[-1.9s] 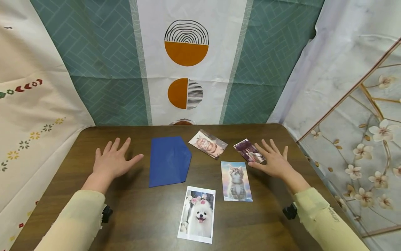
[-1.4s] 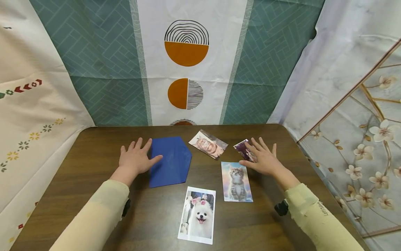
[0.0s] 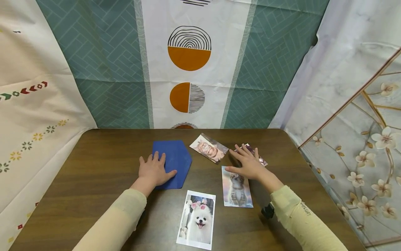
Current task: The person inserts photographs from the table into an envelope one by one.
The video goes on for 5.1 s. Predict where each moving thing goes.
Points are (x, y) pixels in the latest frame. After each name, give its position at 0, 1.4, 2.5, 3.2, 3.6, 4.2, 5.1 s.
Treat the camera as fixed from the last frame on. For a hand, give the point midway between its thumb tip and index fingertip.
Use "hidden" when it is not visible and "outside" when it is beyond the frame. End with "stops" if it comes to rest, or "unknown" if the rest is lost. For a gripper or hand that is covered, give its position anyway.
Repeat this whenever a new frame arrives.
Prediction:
blue envelope: (170, 165) (166, 164) (160, 163) (159, 160) stops
left hand: (167, 163) (161, 162) (154, 160) (152, 156) stops
right hand: (226, 160) (225, 158) (221, 158) (214, 157) (210, 152) stops

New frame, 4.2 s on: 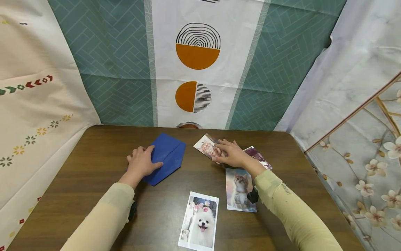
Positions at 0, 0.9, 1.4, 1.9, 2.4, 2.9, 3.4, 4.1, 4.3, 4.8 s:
blue envelope: (161, 160) (160, 159) (160, 158) (163, 156) (168, 156) stops
left hand: (156, 155) (155, 153) (155, 151) (159, 149) (164, 150) stops
right hand: (213, 152) (213, 152) (214, 153) (213, 151) (213, 140) (212, 134) (209, 133) (206, 133) stops

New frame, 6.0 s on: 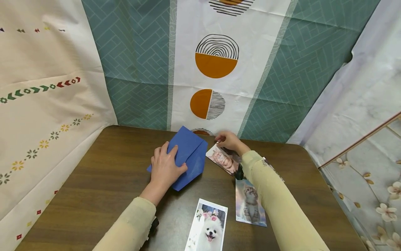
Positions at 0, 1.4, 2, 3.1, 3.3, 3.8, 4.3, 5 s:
blue envelope: (181, 158) (179, 157) (176, 154) (179, 152) stops
orange cat photo: (224, 158) (221, 160) (222, 160) (202, 157) (200, 157) (195, 154) (193, 157) (192, 153)
right hand: (215, 144) (219, 140) (222, 137) (205, 137) (204, 137) (202, 136) (204, 138) (200, 134)

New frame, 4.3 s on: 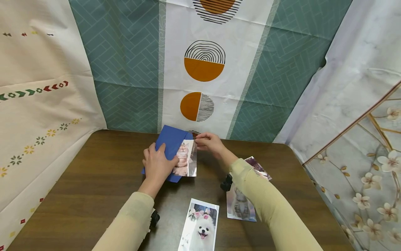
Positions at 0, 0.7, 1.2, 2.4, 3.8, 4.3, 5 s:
right hand: (194, 140) (190, 135) (187, 136) (184, 142) (188, 140) (204, 152) (211, 180)

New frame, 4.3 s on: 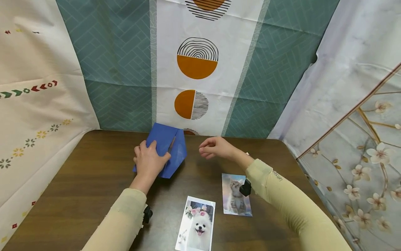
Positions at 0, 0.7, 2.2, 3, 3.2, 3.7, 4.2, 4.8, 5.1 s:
white dog photo: (196, 225) (196, 225) (200, 214) (195, 208) stops
right hand: (199, 150) (207, 178) (200, 200) (196, 185) (198, 181) (203, 180) (202, 181) (199, 184) (199, 185)

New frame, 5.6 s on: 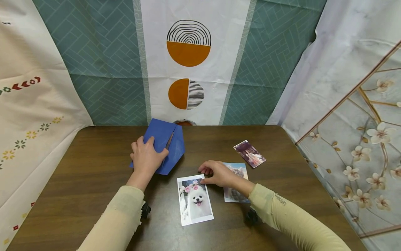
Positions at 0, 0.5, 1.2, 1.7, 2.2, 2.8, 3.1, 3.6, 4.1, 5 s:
blue envelope: (160, 146) (160, 146) (159, 146) (160, 146) (161, 147) (162, 146) (164, 146) (166, 147) (168, 145) (170, 145)
white dog photo: (195, 199) (195, 201) (193, 203) (190, 185) (187, 170) (186, 166) (185, 161) (182, 153) (180, 150) (180, 149)
left hand: (157, 144) (157, 144) (157, 143) (157, 143) (159, 144) (161, 144) (163, 143) (165, 144) (166, 143) (169, 142)
right hand: (197, 178) (197, 180) (195, 178) (197, 165) (197, 151) (193, 148) (192, 144) (189, 138) (184, 136) (184, 134)

